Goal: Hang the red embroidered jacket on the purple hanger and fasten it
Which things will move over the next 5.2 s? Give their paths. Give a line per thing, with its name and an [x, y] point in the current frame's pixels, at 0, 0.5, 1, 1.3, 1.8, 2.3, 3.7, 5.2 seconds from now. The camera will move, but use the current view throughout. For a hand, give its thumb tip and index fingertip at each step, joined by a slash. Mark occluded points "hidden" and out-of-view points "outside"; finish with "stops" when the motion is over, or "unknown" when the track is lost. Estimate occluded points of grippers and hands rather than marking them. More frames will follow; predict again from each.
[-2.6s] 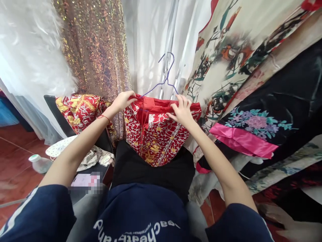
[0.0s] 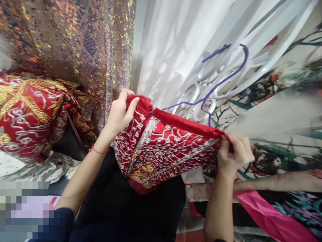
red embroidered garment with drawstring: [164, 145] [166, 146] [159, 149] [159, 147] [165, 145] [167, 148] [179, 146] [181, 145]
left hand: [139, 98]/[136, 99] [141, 105]/[139, 105] [141, 105]/[138, 105] [139, 102]/[137, 101] [115, 124]/[116, 125] [137, 144]/[135, 144] [139, 145]/[136, 150] [140, 147]/[138, 150]
right hand: [223, 137]/[221, 136] [186, 132]/[199, 129] [150, 126]/[159, 125] [135, 104]/[143, 108] [137, 104]/[147, 113] [138, 104]/[146, 112] [142, 104]/[148, 114] [143, 104]/[148, 115]

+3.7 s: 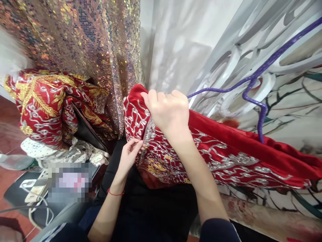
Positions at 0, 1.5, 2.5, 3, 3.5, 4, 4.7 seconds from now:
left hand: [145, 142]/[143, 145] [143, 144]/[143, 147] [142, 135]/[142, 140] [145, 134]/[145, 137] [147, 127]/[147, 134] [140, 129]/[140, 139] [134, 137]/[138, 137]
right hand: [141, 93]/[152, 106] [142, 93]/[152, 106] [143, 92]/[152, 105] [142, 91]/[150, 105] [143, 92]/[152, 106] [137, 105]/[143, 93] [140, 130]/[139, 132]

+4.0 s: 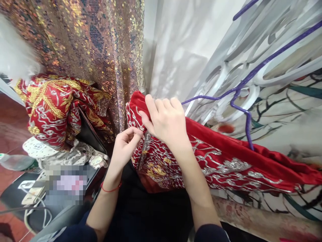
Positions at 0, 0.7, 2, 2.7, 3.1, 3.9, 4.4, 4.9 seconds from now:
red embroidered garment with drawstring: [196, 153] [192, 152] [183, 154] [182, 150] [186, 149] stops
left hand: [142, 132]/[141, 141] [136, 139]/[139, 139] [140, 145]/[138, 153] [124, 142]/[142, 151] [143, 148]/[148, 149] [144, 151]/[146, 152] [144, 155]/[145, 156] [141, 153]/[138, 154]
right hand: [140, 109]/[146, 98] [141, 133]/[140, 134] [137, 101]/[150, 106] [124, 169]/[116, 163] [142, 183]/[136, 183] [148, 159]/[149, 156] [138, 161]/[138, 154] [139, 160]/[138, 159]

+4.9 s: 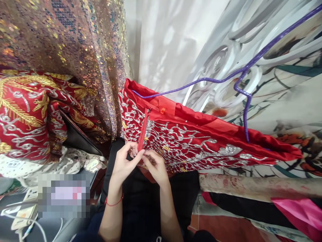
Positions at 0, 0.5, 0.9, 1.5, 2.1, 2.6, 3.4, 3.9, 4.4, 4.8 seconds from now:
left hand: [143, 150]/[139, 151] [135, 146]/[135, 144] [140, 147]/[143, 155] [147, 154]/[145, 157] [147, 156]/[150, 153] [148, 155]/[151, 150] [145, 149]/[144, 152] [148, 156]/[145, 146] [133, 145]/[137, 142] [123, 143]/[124, 141]
right hand: [141, 157]/[140, 157] [151, 159]/[148, 159] [140, 163]/[140, 165] [149, 160]/[145, 155] [147, 150]/[144, 151] [149, 147]/[145, 155] [152, 161]/[150, 166] [152, 160]/[148, 160] [162, 156]/[154, 150] [174, 153]/[167, 151]

